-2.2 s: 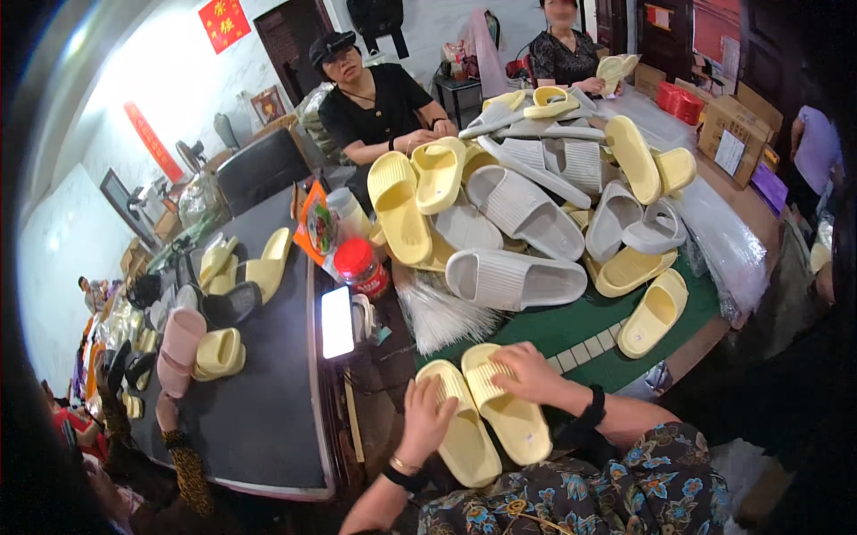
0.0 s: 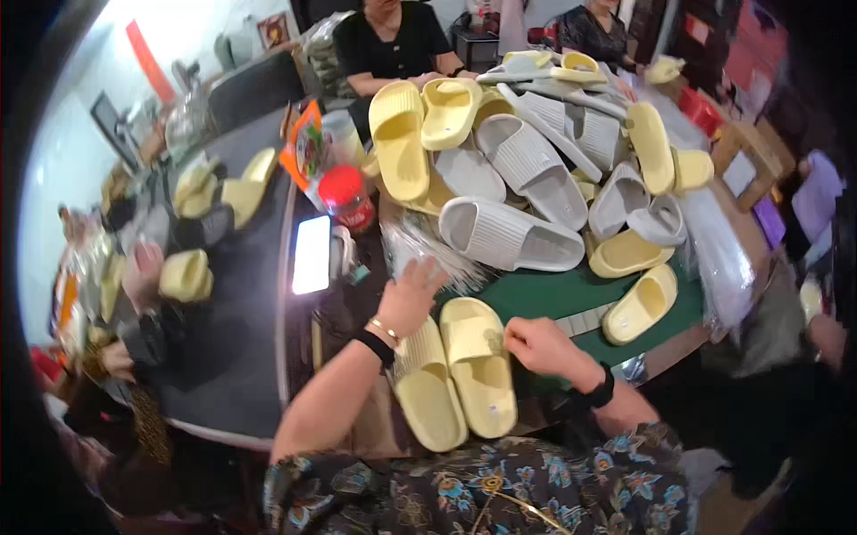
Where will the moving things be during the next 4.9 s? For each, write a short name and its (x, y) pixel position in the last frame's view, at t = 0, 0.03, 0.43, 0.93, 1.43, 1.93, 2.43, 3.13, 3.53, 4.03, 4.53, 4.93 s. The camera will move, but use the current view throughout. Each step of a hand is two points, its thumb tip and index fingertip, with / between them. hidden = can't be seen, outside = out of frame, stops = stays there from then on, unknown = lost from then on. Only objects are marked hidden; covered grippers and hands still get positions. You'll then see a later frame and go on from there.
clear plastic tie: hidden hidden (574, 418) (560, 346) (476, 369) (475, 392) (480, 392) (456, 371) (446, 340) hidden hidden hidden
left hand: (432, 305)/(445, 274) (432, 305)/(445, 273) (426, 312)/(441, 284) (468, 325)/(469, 303) (456, 375)/(451, 383) (432, 416)/(444, 401) (413, 454)/(415, 450) (429, 397)/(435, 387) (390, 329)/(378, 334) (380, 333)/(374, 329) (406, 325)/(406, 319) (405, 317)/(407, 314)
right hand: (509, 342)/(513, 342) (516, 351)/(520, 351) (603, 440)/(608, 438) (589, 357)/(591, 357) (535, 334)/(533, 308) (499, 396)/(503, 390) (504, 442)/(509, 437) (499, 383)/(482, 369) (494, 308)/(504, 309) (470, 322)/(473, 322) (428, 328)/(430, 325) (429, 330)/(433, 329)

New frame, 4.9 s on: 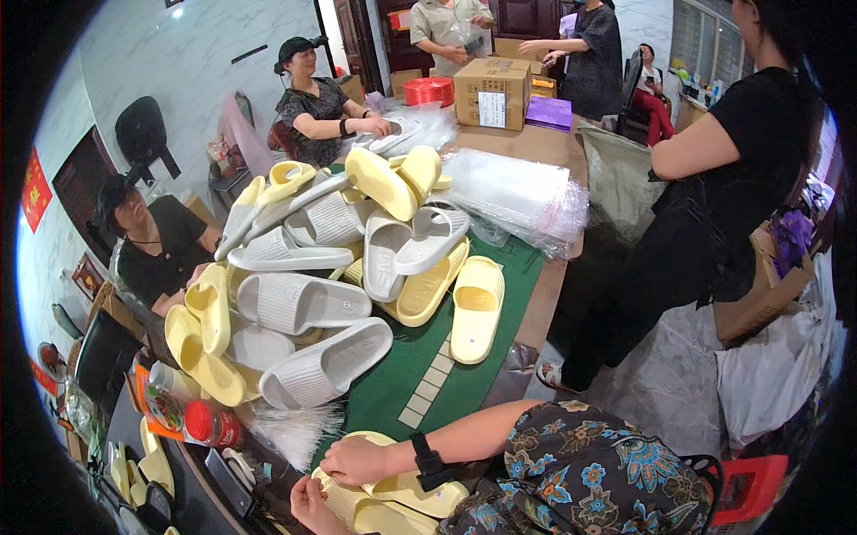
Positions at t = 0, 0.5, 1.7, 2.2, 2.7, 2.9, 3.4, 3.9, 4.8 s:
left hand: (309, 481)/(311, 476) (316, 482)/(316, 477) (320, 482)/(321, 479) (317, 491)/(316, 490) (331, 477)/(324, 471) (333, 477)/(327, 473) (335, 476)/(331, 473) stops

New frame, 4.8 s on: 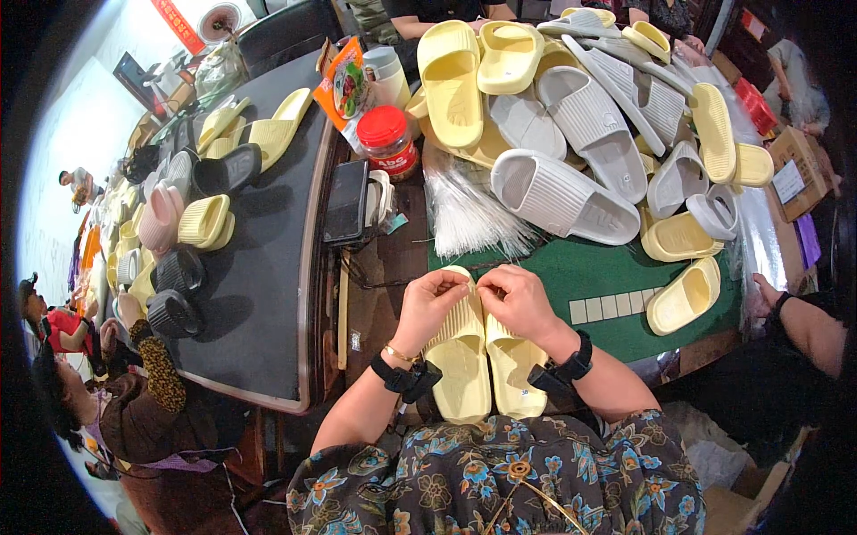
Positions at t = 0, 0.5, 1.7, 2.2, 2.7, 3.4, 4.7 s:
yellow slipper: (458, 350) (458, 350) (458, 350) (451, 347) (557, 277) (649, 153) (649, 153)
yellow slipper: (516, 350) (516, 350) (516, 350) (512, 321) (617, 219) (691, 178) (691, 178)
black slipper: (173, 313) (173, 313) (173, 313) (185, 310) (257, 327) (459, 350) (471, 361)
black slipper: hidden hidden (174, 328) (170, 302) (214, 306) (376, 303) (425, 317)
left hand: (465, 287)/(464, 283) (466, 289)/(466, 284) (227, 254)/(210, 246) (174, 300)/(172, 305) (220, 362)/(202, 339) (406, 327)/(399, 298) (449, 361)/(435, 340)
right hand: (482, 291)/(486, 291) (481, 288)/(484, 287) (513, 317)/(518, 318) (478, 336)/(507, 335) (592, 269)/(603, 272) (543, 329)/(552, 305) (496, 367)/(513, 319)

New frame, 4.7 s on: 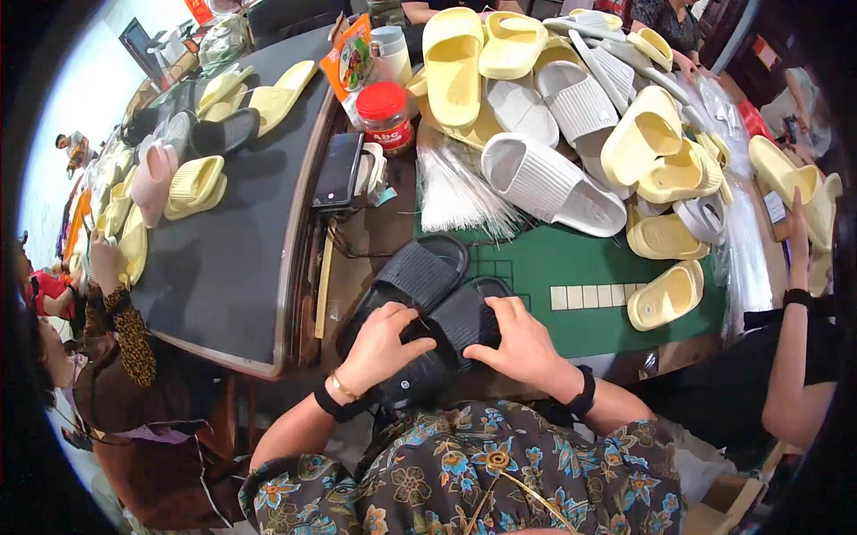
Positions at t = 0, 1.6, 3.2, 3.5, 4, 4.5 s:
black slipper: (449, 337) (472, 316) (711, 125) (714, 164) stops
black slipper: (406, 290) (404, 303) (664, 122) (665, 134) stops
yellow slipper: (195, 183) (195, 183) (195, 183) (196, 171) (192, 176) (255, 267)
yellow slipper: (206, 195) (206, 195) (206, 195) (172, 198) (169, 200) (225, 187)
left hand: (427, 336)/(414, 314) (423, 330)/(408, 338) (235, 178)/(233, 176) (231, 164)/(233, 174) (234, 159)/(238, 163) (326, 261)/(345, 219)
right hand: (473, 345)/(493, 299) (612, 295)/(611, 301) (675, 135)/(693, 120) (573, 239)/(580, 219) (538, 264)/(541, 253) (527, 236)/(518, 232)

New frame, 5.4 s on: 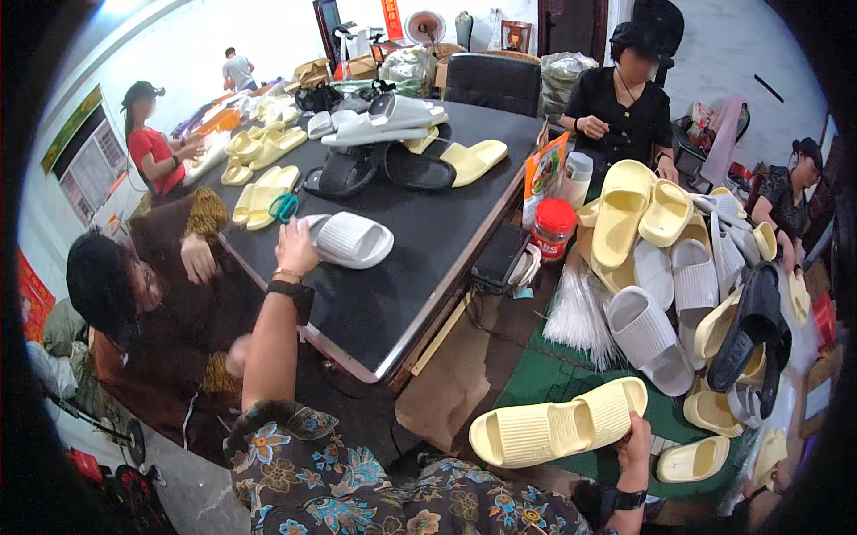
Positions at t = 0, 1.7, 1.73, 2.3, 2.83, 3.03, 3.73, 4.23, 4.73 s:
yellow slipper: (528, 435) (540, 446) (539, 446) (526, 438) (522, 425) (524, 423) (519, 428) (526, 388) (534, 383)
yellow slipper: (597, 412) (601, 433) (601, 432) (597, 418) (595, 407) (598, 406) (594, 413) (619, 400) (579, 408)
nested pair of gray slippers: (341, 239) (448, 242) stops
nested pair of gray slippers: (384, 122) (402, 125) (401, 125) (376, 192) (328, 196) (356, 201) (403, 211) stops
left hand: (318, 253)/(313, 220) (364, 161)/(356, 129) (364, 161)/(355, 129) (357, 251)/(332, 208) (340, 237)/(301, 202) (352, 252)/(328, 210) (404, 250)/(390, 205) (490, 387)/(490, 358) (542, 330)/(548, 297)
right hand: (635, 412)/(622, 420) (633, 427)/(625, 429) (630, 428)/(623, 431) (632, 413)/(621, 427) (631, 406)/(616, 413) (629, 408)/(615, 414) (628, 412)/(614, 415) (655, 412)/(640, 408) (630, 361)/(629, 355)

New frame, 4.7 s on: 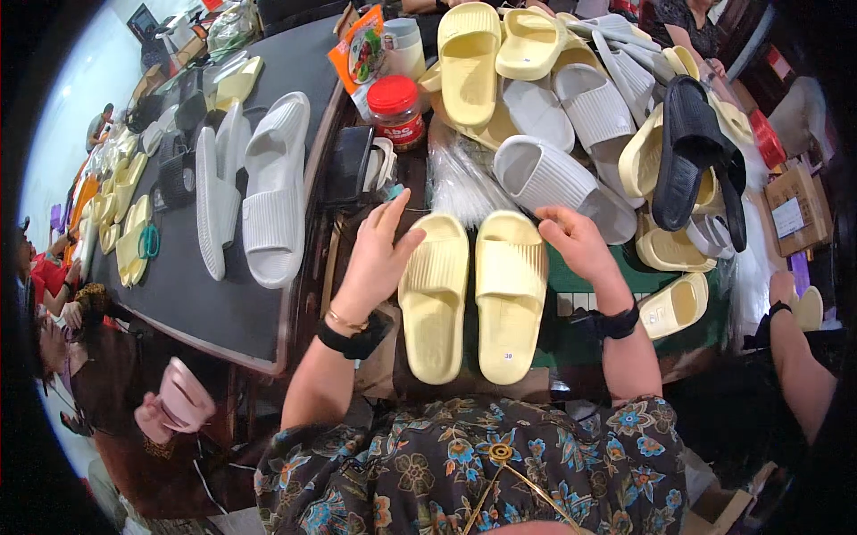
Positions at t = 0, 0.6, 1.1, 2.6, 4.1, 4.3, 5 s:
yellow slipper: (509, 294) (494, 307) stops
clear plastic tie: hidden (485, 289) (475, 290) (467, 309) (487, 249) (463, 245) (465, 253)
left hand: (416, 233)/(405, 192) (452, 299)/(446, 283) (408, 264)/(419, 263) (448, 342)/(435, 323) (447, 250)/(448, 246) (448, 252)/(447, 245) (453, 259)/(453, 255)
right hand: (542, 225)/(540, 217) (518, 279)/(518, 284) (542, 281)/(540, 278) (500, 323)/(493, 299) (518, 250)/(519, 246) (486, 245)/(492, 218) (479, 250)/(479, 250)

